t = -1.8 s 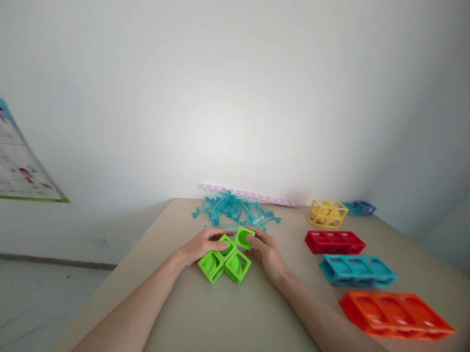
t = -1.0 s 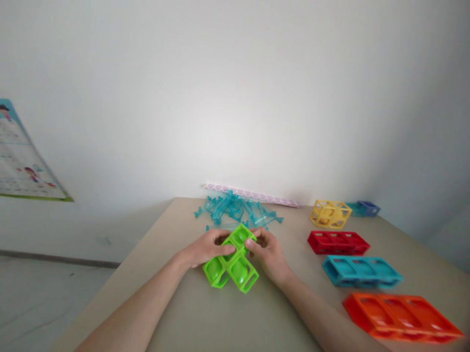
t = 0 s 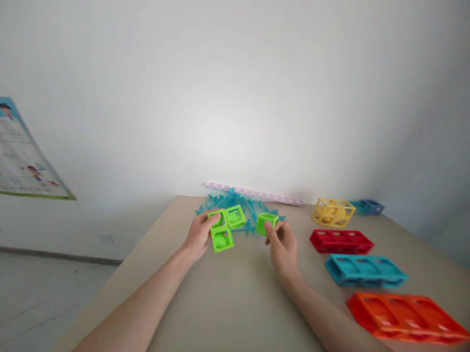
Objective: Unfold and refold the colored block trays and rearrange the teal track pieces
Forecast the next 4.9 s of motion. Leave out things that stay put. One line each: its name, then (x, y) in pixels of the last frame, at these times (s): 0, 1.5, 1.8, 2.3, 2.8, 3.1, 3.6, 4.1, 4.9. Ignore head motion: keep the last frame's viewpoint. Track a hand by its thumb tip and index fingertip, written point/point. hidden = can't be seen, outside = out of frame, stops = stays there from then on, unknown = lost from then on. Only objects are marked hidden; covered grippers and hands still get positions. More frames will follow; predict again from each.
green cube block assembly: (226, 226) (231, 233) (231, 233) (234, 224) (237, 223) (238, 226) (241, 227) (239, 223) (247, 237)
left hand: (222, 215)/(224, 212) (233, 228)/(225, 212) (233, 223)/(224, 215) (223, 214)/(230, 211) (228, 217)/(232, 218) (227, 218)/(234, 223) (228, 221)/(241, 232) (233, 226)/(237, 222) (242, 251)/(241, 231)
right hand: (266, 223)/(275, 233) (236, 246)/(239, 231) (234, 250)/(241, 237) (242, 245)/(254, 229) (253, 239)/(258, 233) (263, 242)/(252, 238) (269, 242)/(253, 237) (262, 244)/(257, 233) (260, 235)/(259, 230)

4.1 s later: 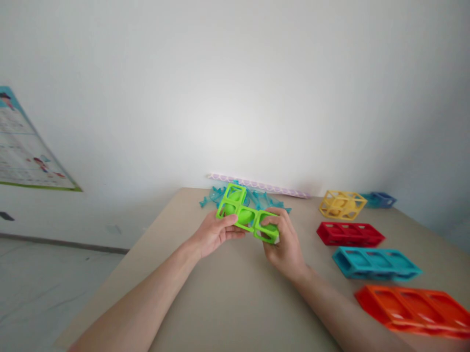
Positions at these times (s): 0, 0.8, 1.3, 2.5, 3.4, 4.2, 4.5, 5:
green cube block assembly: (245, 214) (253, 228) (249, 231) (243, 232) stops
left hand: (239, 218)/(243, 213) (248, 243)/(247, 222) (248, 245)/(245, 212) (244, 242)/(242, 210) (246, 243)/(242, 213) (246, 249)/(244, 213) (246, 247)/(243, 209) (245, 247)/(242, 207)
right hand: (269, 235)/(264, 225) (266, 227)/(265, 222) (258, 231)/(262, 214) (261, 229)/(258, 215) (256, 231)/(263, 219) (259, 236)/(251, 224) (258, 242)/(252, 222) (254, 246)/(254, 214)

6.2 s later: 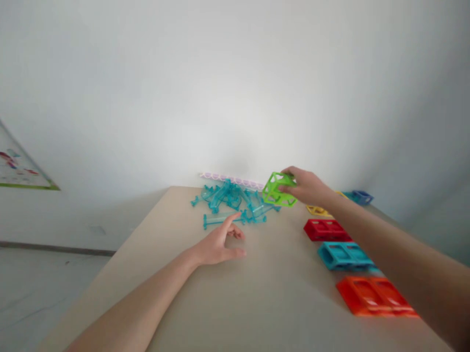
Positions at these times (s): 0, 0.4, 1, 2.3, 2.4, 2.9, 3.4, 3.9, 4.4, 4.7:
green cube block assembly: (280, 190) (295, 196) (300, 203) stops
straight teal track piece: (222, 219) (222, 219) (222, 219) (229, 214) (229, 209) (210, 202) (226, 206) (224, 209) (229, 216) (231, 218)
straight teal track piece: (253, 204) (253, 204) (253, 204) (264, 202) (273, 198) (249, 211) (239, 207) (246, 210) (243, 214) (241, 217)
left hand: (245, 256)/(242, 215) (242, 251)/(243, 216) (242, 249)/(244, 218) (217, 220)/(220, 220) (217, 216)/(219, 216) (210, 203)/(208, 208) (229, 214)/(222, 217) (232, 218)/(227, 218) (238, 225)/(235, 225) (240, 228)/(238, 225)
right hand: (279, 189)/(279, 178) (295, 191)/(297, 183) (300, 200)/(297, 190) (267, 210)/(266, 207) (268, 210)/(266, 207) (249, 222)/(250, 218) (240, 221)/(241, 221) (244, 217)/(244, 228) (243, 218)/(242, 231) (241, 221)/(239, 234)

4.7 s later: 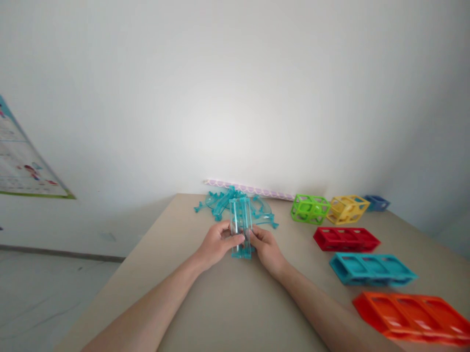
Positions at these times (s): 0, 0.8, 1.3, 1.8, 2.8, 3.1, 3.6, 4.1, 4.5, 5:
straight teal track piece: (236, 227) (239, 234) (237, 234) (236, 234) (233, 244) (251, 231) (270, 245) (276, 245) (292, 245) (299, 248)
straight teal track piece: (246, 227) (247, 234) (247, 234) (245, 234) (241, 241) (256, 236) (274, 252) (282, 251) (301, 252) (309, 246)
left hand: (246, 238)/(243, 234) (239, 240)/(233, 239) (238, 242)/(232, 241) (237, 242)/(235, 243) (239, 233)/(239, 222) (240, 236)/(241, 225) (241, 237)/(244, 231) (234, 232)/(237, 230) (235, 232)/(238, 231) (226, 225)/(231, 226)
right hand: (246, 230)/(246, 243) (250, 242)/(244, 231) (243, 240)/(243, 238) (242, 240)/(244, 239) (236, 251)/(238, 238) (255, 240)/(247, 216) (261, 251)/(250, 244) (277, 227)/(285, 223) (296, 236)/(287, 225) (244, 241)/(243, 221)

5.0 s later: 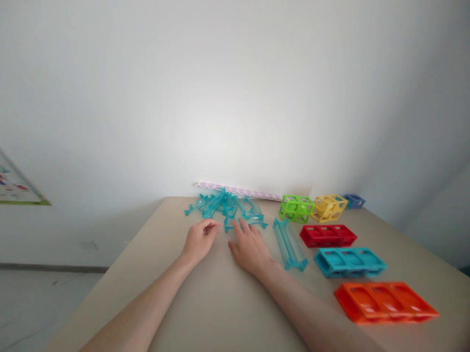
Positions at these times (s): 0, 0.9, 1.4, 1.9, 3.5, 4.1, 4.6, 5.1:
S-curved teal track piece: (246, 223) (227, 247) (221, 249) (229, 247) (237, 236) (234, 239) (233, 239) (234, 244)
short curved teal track piece: (208, 208) (202, 212) (203, 219) (218, 242) hidden (190, 235) (188, 232) (190, 239)
S-curved teal track piece: hidden (208, 204) (208, 204) (208, 204) (208, 204) (204, 197) (194, 195) (200, 205)
left hand: (216, 228)/(221, 227) (203, 220)/(203, 212) (200, 226)/(209, 212) (218, 221)/(217, 212) unknown
right hand: (234, 242)/(233, 222) (233, 245)/(223, 240) (230, 247)/(223, 238) (231, 239)/(230, 227) (235, 238)/(241, 222) (234, 241)/(235, 229) (234, 242)/(233, 230) (242, 241)/(236, 234)

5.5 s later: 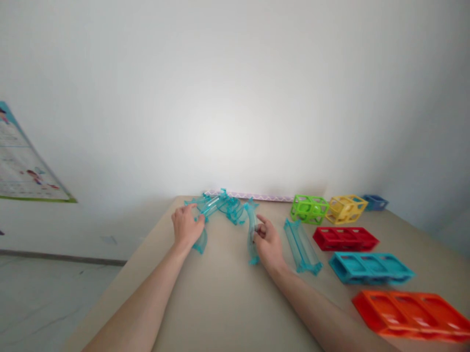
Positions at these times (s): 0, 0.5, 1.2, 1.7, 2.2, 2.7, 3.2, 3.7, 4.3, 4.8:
straight teal track piece: (297, 246) (297, 246) (297, 246) (297, 246) (297, 246) (297, 246) (297, 246) (297, 246) (291, 223) (294, 221)
straight teal track piece: (306, 244) (306, 244) (306, 244) (306, 244) (306, 244) (306, 244) (306, 244) (306, 244) (315, 256) (303, 224)
S-curved teal track piece: (253, 232) (252, 228) (248, 238) (248, 239) (248, 238) (255, 234) (248, 238) (245, 252) (241, 251) (241, 251)
short curved teal track piece: (201, 240) (191, 236) stops
S-curved teal track piece: (213, 204) (213, 204) (215, 207) (202, 194) (194, 198) (240, 230) (239, 238) (236, 255) (232, 255) (231, 255)
left hand: (202, 215)/(199, 206) (232, 242)/(249, 221) (206, 218)/(204, 211) (198, 208)/(198, 210) (194, 207)/(191, 212) (241, 235)/(240, 245) (241, 236)/(239, 249) (226, 216)/(228, 215) (225, 215)/(227, 216) (224, 216)/(224, 221)
right hand: (254, 232)/(255, 218) (251, 221)/(247, 220) (245, 227)/(243, 227) (245, 225)/(245, 229) (244, 224)/(243, 228) (262, 217)/(250, 235) (251, 222)/(244, 236) (242, 229)/(241, 246) (283, 230)/(279, 218) (297, 233)/(293, 228)

